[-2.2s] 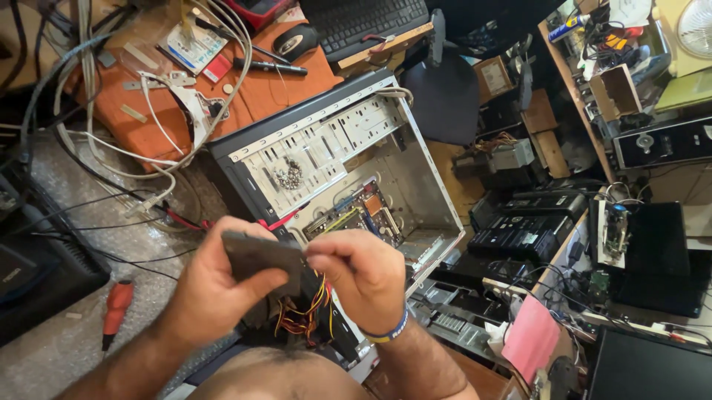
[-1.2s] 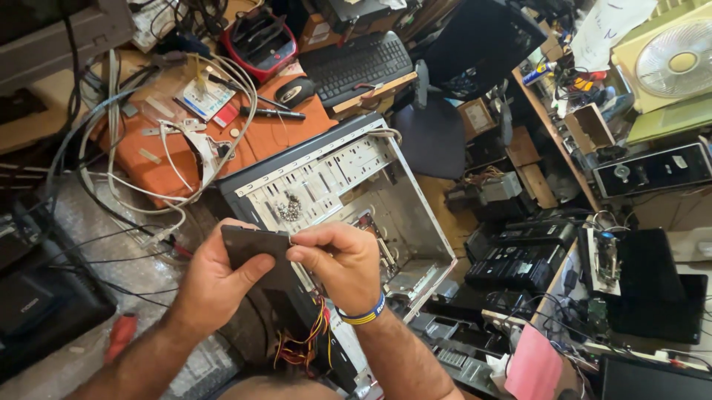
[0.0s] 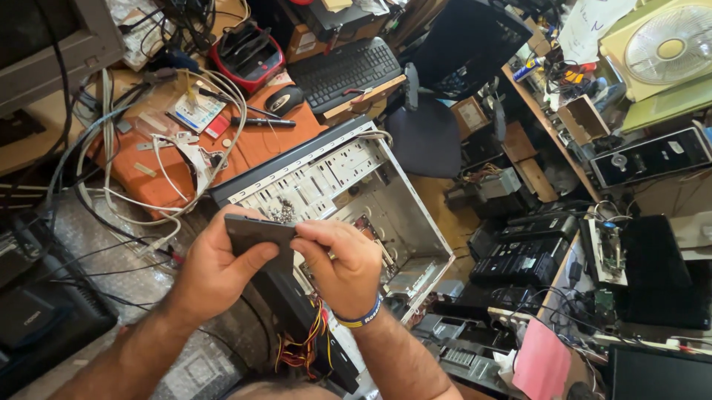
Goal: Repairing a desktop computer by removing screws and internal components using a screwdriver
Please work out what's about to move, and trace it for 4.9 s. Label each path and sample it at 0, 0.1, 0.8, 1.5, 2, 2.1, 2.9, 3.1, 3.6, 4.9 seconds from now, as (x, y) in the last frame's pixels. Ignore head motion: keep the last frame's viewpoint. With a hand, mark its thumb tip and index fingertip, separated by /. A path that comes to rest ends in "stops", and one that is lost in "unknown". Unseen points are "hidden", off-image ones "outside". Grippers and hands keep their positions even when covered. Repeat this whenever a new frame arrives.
left hand: (274, 244)/(263, 222) (270, 243)/(261, 225) (273, 249)/(259, 225) (277, 253)/(262, 229) (279, 250)/(266, 229) (280, 250)/(266, 229) (278, 253)/(267, 232) (273, 250)/(266, 226) (273, 251)/(264, 228) (270, 259)/(264, 237)
right hand: (290, 238)/(297, 227) (290, 240)/(299, 228) (292, 246)/(300, 236) (296, 249)/(302, 241) (297, 244)/(300, 237) (297, 244)/(300, 237) (295, 243)/(303, 235) (298, 242)/(300, 233) (301, 239)/(298, 230) (302, 249)/(297, 242)

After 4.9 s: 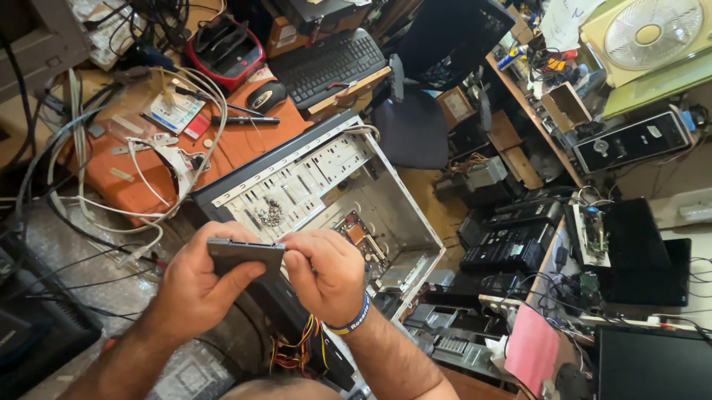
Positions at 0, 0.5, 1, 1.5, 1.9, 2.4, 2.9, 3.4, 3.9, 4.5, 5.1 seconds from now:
right hand: (290, 254)/(285, 247) (292, 249)/(288, 241) (290, 253)/(284, 252) (271, 267)/(286, 243) (281, 259)/(285, 243) (282, 260)/(288, 253) (285, 259)/(283, 250) (285, 255)/(287, 249) (288, 247)/(283, 247) (293, 242)/(278, 235) (285, 242)/(283, 241)

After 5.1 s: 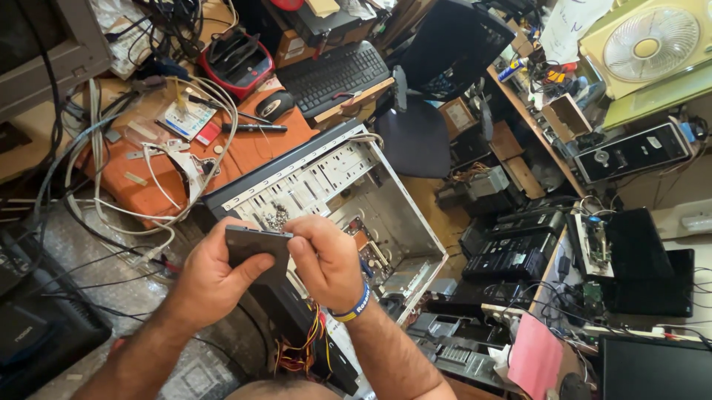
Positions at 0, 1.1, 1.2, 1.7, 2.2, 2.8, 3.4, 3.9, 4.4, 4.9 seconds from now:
dark gray Kingston SSD: (259, 249) (199, 317) (186, 350) outside outside outside outside outside outside outside
left hand: (268, 258)/(255, 237) (207, 328)/(184, 314) (195, 360)/(170, 351) outside outside outside outside outside outside outside
right hand: (295, 240)/(292, 239) (216, 322)/(216, 309) (204, 350)/(205, 350) outside outside outside outside outside outside outside

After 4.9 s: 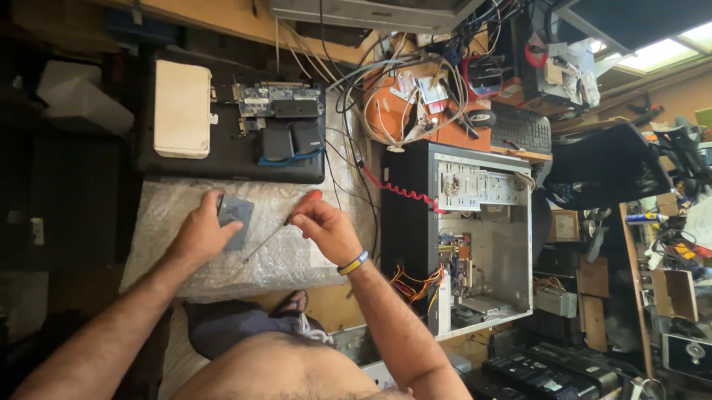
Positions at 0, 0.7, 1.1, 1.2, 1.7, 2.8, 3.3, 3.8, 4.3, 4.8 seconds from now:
dark gray Kingston SSD: (235, 220) (230, 215) (230, 215) (230, 215) (230, 215) (230, 215) (225, 223) (212, 226) (250, 246) (409, 288)
orange-handled screwdriver: (297, 211) (297, 211) (307, 199) (310, 205) (314, 244) (333, 261) (308, 244) (310, 244) (358, 263) (488, 325)
small silver screw: hidden (273, 240) (269, 231) (268, 229) (264, 219) (293, 228) (270, 214) (274, 215) (347, 213) (520, 276)
left hand: (239, 223)/(218, 196) (271, 243)/(272, 243) (237, 241)/(240, 237) (233, 234)/(236, 234) (252, 214)/(254, 216) (252, 221)/(244, 190) (235, 252)/(204, 198) (216, 244)/(192, 227) (236, 225)/(251, 229) (415, 275)/(427, 273)
right hand: (295, 218)/(295, 215) (272, 242)/(275, 238) (285, 225)/(283, 218) (291, 222)/(289, 221) (325, 255)/(323, 241) (324, 262)/(330, 255) (310, 248)/(314, 244) (312, 248)/(317, 244) (352, 269)/(359, 262) (482, 327)/(483, 316)

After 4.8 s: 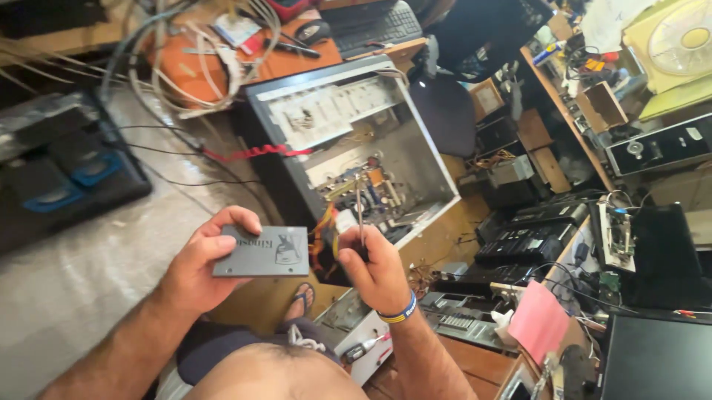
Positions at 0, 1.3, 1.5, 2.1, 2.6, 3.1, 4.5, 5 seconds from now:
dark gray Kingston SSD: (263, 251) (410, 192) (416, 188) (388, 180) (400, 157) (372, 148) (354, 135) (348, 133)
orange-handled screwdriver: (362, 242) (489, 186) (511, 158) (504, 138) (517, 97) (506, 84) (423, 32) (412, 20)
small silver screw: (359, 177) (501, 139) (526, 101) (532, 67) (541, 26) (519, 8) (370, 19) (363, 58)
left hand: (229, 240)/(254, 229) (417, 183)/(426, 175) (428, 176)/(446, 169) (392, 168)/(403, 167) (409, 146)/(412, 146) (380, 140)/(385, 141) (376, 129)/(346, 129) (357, 127)/(344, 118)
right hand: (344, 251)/(343, 238) (475, 193)/(482, 196) (499, 167)/(506, 166) (505, 147)/(506, 128) (517, 104)/(513, 89) (510, 92)/(495, 68) (432, 35)/(418, 29) (419, 26)/(409, 11)

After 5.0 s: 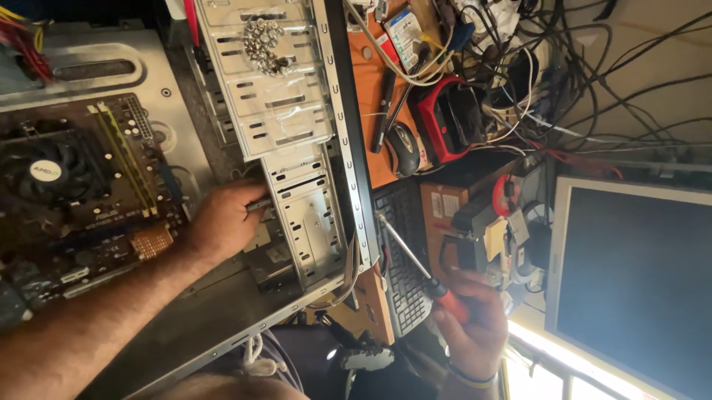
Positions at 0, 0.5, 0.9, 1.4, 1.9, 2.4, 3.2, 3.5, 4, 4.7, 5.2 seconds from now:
dark gray Kingston SSD: (259, 204) (265, 199) (269, 201) (269, 200) stops
orange-handled screwdriver: (444, 298) (470, 279) (476, 269) (453, 241) (418, 216) (409, 211) (406, 206) (406, 206) (404, 206) (392, 198) (405, 197)
small silver screw: (380, 216) (385, 198) (367, 205) (340, 187) (324, 175) (321, 173) (318, 172) stops
left hand: (267, 211)/(284, 186) (274, 205)/(288, 182) (271, 203)/(291, 187) (273, 202)/(291, 188) (277, 200)/(291, 190) (276, 200)/(292, 190) (277, 199)/(291, 192) (273, 200)/(292, 190) (275, 198)/(290, 190) (272, 200)/(290, 189) (267, 199)/(287, 189)
right hand: (438, 311)/(457, 289) (461, 294)/(485, 279) (472, 286)/(497, 280) (452, 262)/(472, 258) (420, 237)/(435, 227) (414, 227)/(425, 219) (411, 222)/(425, 215) (411, 222)/(424, 214) (408, 221)/(420, 215) (395, 219)/(423, 196) (413, 220)/(464, 188)

